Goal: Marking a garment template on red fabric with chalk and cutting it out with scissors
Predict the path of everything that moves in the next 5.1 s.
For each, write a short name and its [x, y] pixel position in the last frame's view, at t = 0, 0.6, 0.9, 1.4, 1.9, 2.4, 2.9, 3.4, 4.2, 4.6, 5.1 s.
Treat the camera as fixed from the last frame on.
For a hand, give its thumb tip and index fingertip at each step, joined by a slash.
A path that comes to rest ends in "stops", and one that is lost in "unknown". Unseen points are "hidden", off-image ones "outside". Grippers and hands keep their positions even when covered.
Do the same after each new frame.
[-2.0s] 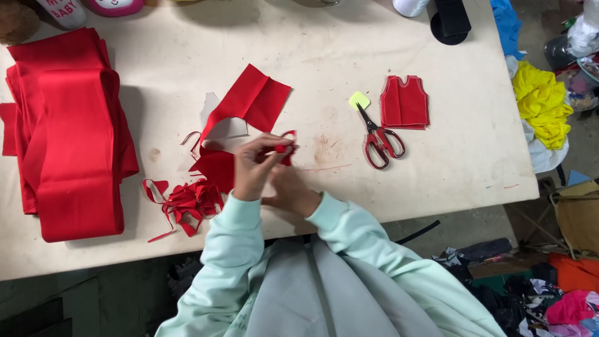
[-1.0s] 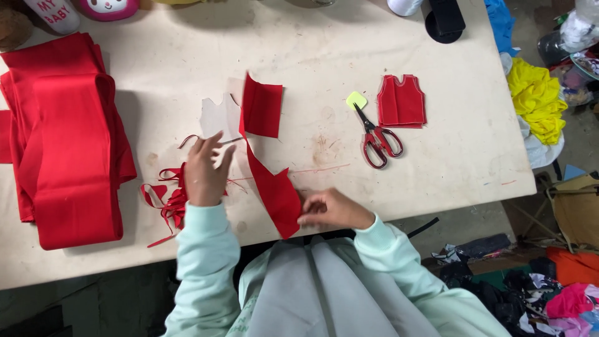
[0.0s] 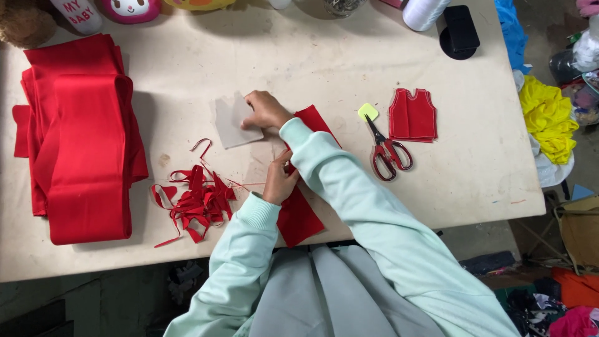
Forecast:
red fabric piece with cut-outs: [298, 164] [295, 170] [295, 178] [293, 180] [296, 177] [296, 177] [296, 177] [293, 180] [300, 153] [306, 155] [299, 150]
gray vest-shaped template: [239, 123] [309, 141] [308, 149] [307, 148] [306, 146] [306, 147] [307, 148] [306, 144] [334, 173] [333, 148] [319, 147]
left hand: [303, 167]/[300, 146] [292, 176]/[274, 148] [300, 204]/[281, 164] [285, 199]/[277, 178] [293, 171]/[297, 151] [293, 171]/[298, 152] [294, 173]/[298, 153] [296, 198]/[279, 164] [268, 129]/[278, 118] [294, 157]/[293, 133] [312, 172]/[317, 153]
right hand: [244, 127]/[252, 112] [316, 141]/[325, 132] [310, 151]/[319, 134] [309, 147]/[325, 136] [308, 144]/[310, 128] [309, 145]/[310, 127] [308, 151]/[310, 129] [311, 152]/[319, 118] [342, 178]/[350, 186] [338, 146]/[349, 136] [323, 152]/[330, 133]

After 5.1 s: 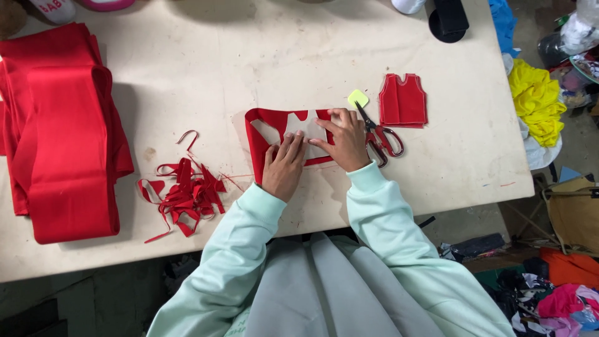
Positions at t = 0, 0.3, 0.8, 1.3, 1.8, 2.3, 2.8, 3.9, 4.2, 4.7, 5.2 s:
yellow tailor's chalk: [358, 98] [358, 98] [358, 98] [358, 98] [358, 98] [358, 98] [358, 97] [326, 106] [325, 107] stops
left hand: [301, 161]/[306, 142] [289, 151]/[298, 142] [293, 157]/[289, 122] [295, 160]/[289, 124] [292, 157]/[290, 128] [306, 154]/[313, 137] [316, 159]/[315, 134] [321, 151]/[315, 124] [321, 151]/[315, 123] [320, 151]/[316, 124] [311, 155]/[317, 126]
right hand: [312, 140]/[318, 120] [315, 145]/[316, 123] [317, 146]/[319, 126] [317, 148]/[321, 130] [317, 147]/[320, 129] [320, 148]/[321, 130] [353, 108]/[366, 86] [324, 102]/[319, 96] [321, 105]/[323, 102] stops

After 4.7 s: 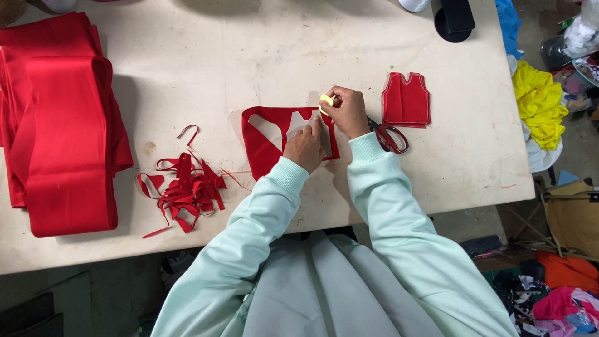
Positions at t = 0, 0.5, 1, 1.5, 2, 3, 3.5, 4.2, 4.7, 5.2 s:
yellow tailor's chalk: [326, 103] [325, 100] [325, 101] [326, 99] [324, 101] [325, 107] [326, 109] [327, 113] [327, 116] [337, 113]
left hand: [321, 149]/[318, 121] [312, 152]/[319, 123] [315, 151]/[318, 123] [322, 149]/[319, 119] [321, 146]/[318, 118] [312, 145]/[320, 131] stops
right hand: [321, 102]/[324, 99] [320, 102]/[324, 101] [321, 103]/[324, 102] [321, 100]/[324, 100] [320, 105]/[324, 103] [321, 110]/[325, 109] [322, 113]/[326, 111] [322, 116]/[326, 115] [326, 116]/[325, 116] [331, 114]/[335, 110]

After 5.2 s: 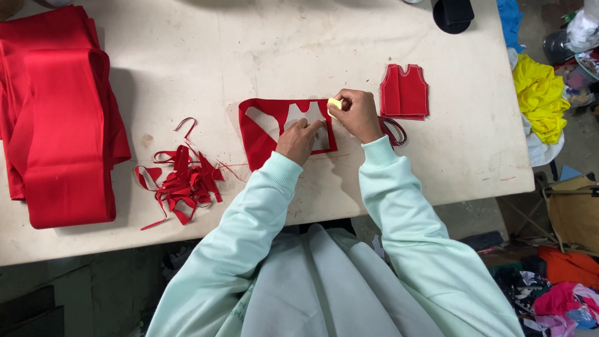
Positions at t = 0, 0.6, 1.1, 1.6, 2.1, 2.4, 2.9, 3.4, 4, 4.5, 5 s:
yellow tailor's chalk: [334, 105] [329, 108] [330, 109] [331, 114] [331, 120] [332, 125] [332, 133] [334, 138] [322, 97] [302, 93] [299, 93]
left hand: [311, 135]/[320, 125] [314, 136]/[320, 127] [315, 136]/[321, 126] [315, 139]/[320, 125] [315, 146]/[320, 127] [316, 146]/[321, 126] [316, 146]/[321, 125] [317, 145]/[321, 125] [317, 143]/[320, 122] [322, 142]/[321, 122] [324, 143]/[321, 124]
right hand: [329, 106]/[332, 103] [324, 110]/[324, 107] [326, 111]/[328, 109] [328, 113]/[330, 113] [328, 122]/[331, 123] [327, 126]/[330, 126] [327, 133]/[331, 134] [328, 138]/[333, 139] [318, 96]/[318, 93] [299, 94]/[298, 92] [295, 96]/[296, 95]

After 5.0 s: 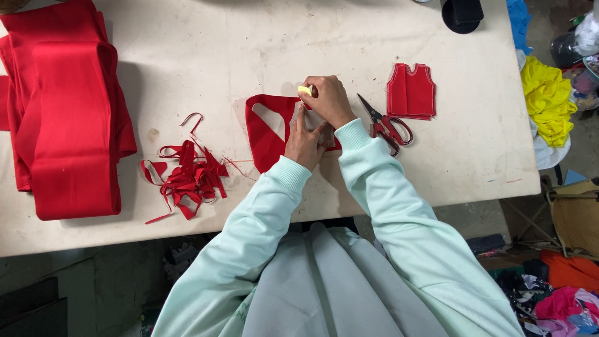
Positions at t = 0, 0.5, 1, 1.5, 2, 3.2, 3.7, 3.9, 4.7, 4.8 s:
yellow tailor's chalk: [305, 91] [305, 92] [306, 97] [308, 98] [306, 99] [309, 100] stops
right hand: [301, 94]/[302, 93] [301, 96]/[304, 96] [302, 98]/[305, 98] [303, 100]/[306, 100] [304, 101]/[306, 101] [310, 106]/[311, 105] [310, 104]/[310, 104] [309, 105]/[309, 104] [316, 104]/[310, 103] [313, 108]/[311, 102]

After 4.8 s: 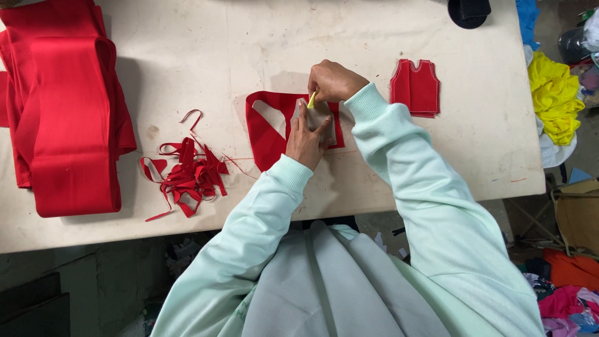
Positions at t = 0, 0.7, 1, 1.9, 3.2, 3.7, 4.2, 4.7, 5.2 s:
yellow tailor's chalk: [312, 100] [314, 96] [313, 93] [315, 89] [304, 89] [305, 90] [301, 91] [297, 91] [294, 91]
right hand: [315, 105]/[313, 98] [315, 102]/[314, 98] [316, 97]/[314, 92] [321, 94]/[319, 87] [307, 94]/[308, 91] [308, 94]/[310, 92] [306, 94]/[310, 93] [300, 96]/[304, 93] [299, 94]/[302, 94]

